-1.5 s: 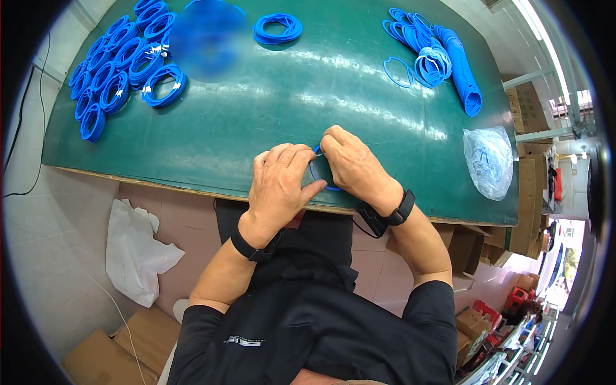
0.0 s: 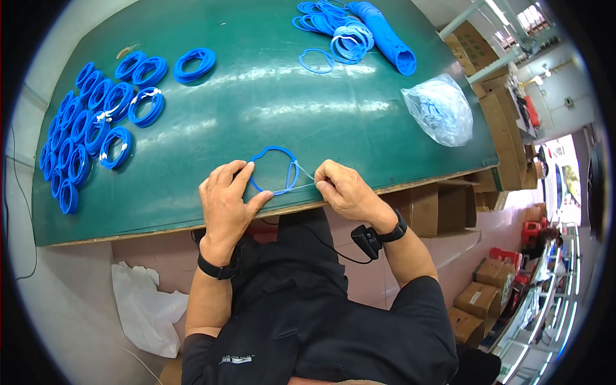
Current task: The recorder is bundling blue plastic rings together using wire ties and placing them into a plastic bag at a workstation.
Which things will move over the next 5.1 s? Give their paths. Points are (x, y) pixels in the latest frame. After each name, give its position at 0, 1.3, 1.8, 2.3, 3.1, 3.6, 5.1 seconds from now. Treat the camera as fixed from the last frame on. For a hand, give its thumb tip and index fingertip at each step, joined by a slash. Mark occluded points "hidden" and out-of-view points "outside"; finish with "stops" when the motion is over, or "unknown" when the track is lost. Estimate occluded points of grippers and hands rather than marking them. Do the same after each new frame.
thin blue plastic ring: (273, 171) (273, 166) (273, 166) (273, 166) (274, 178) (288, 183) (146, 105)
thin pale blue plastic strip: (302, 176) (436, 134) hidden hidden hidden hidden hidden
right hand: (320, 181)/(322, 180) (443, 128)/(444, 129) (440, 122)/(445, 121) (408, 130)/(408, 124) (291, 210)/(289, 197) (301, 211)/(302, 203) (157, 92)/(157, 91)

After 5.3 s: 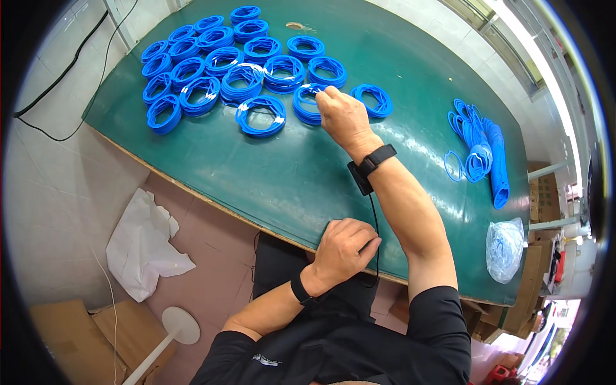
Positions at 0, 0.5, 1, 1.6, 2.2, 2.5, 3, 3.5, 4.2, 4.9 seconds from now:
thin blue plastic ring: (453, 166) (453, 166) (449, 165) (434, 187) (404, 212) (396, 217) (402, 222) (400, 225) (392, 238) (390, 238)
left hand: (376, 240)/(374, 238) (372, 241)/(371, 239) (367, 237)/(367, 235) (364, 234)/(363, 233) (371, 250)/(378, 229) (371, 257)/(379, 230) (372, 254)/(377, 223) (371, 255)/(378, 228) (372, 248)/(372, 230) (371, 254)/(377, 224)
right hand: (319, 105)/(322, 105) (332, 123)/(337, 117) (439, 173)/(444, 172) (423, 194)/(429, 192) (400, 226)/(406, 216) (383, 234)/(391, 232) (385, 240)/(394, 237) (383, 240)/(388, 239) (384, 233)/(388, 216) (379, 232)/(383, 218)

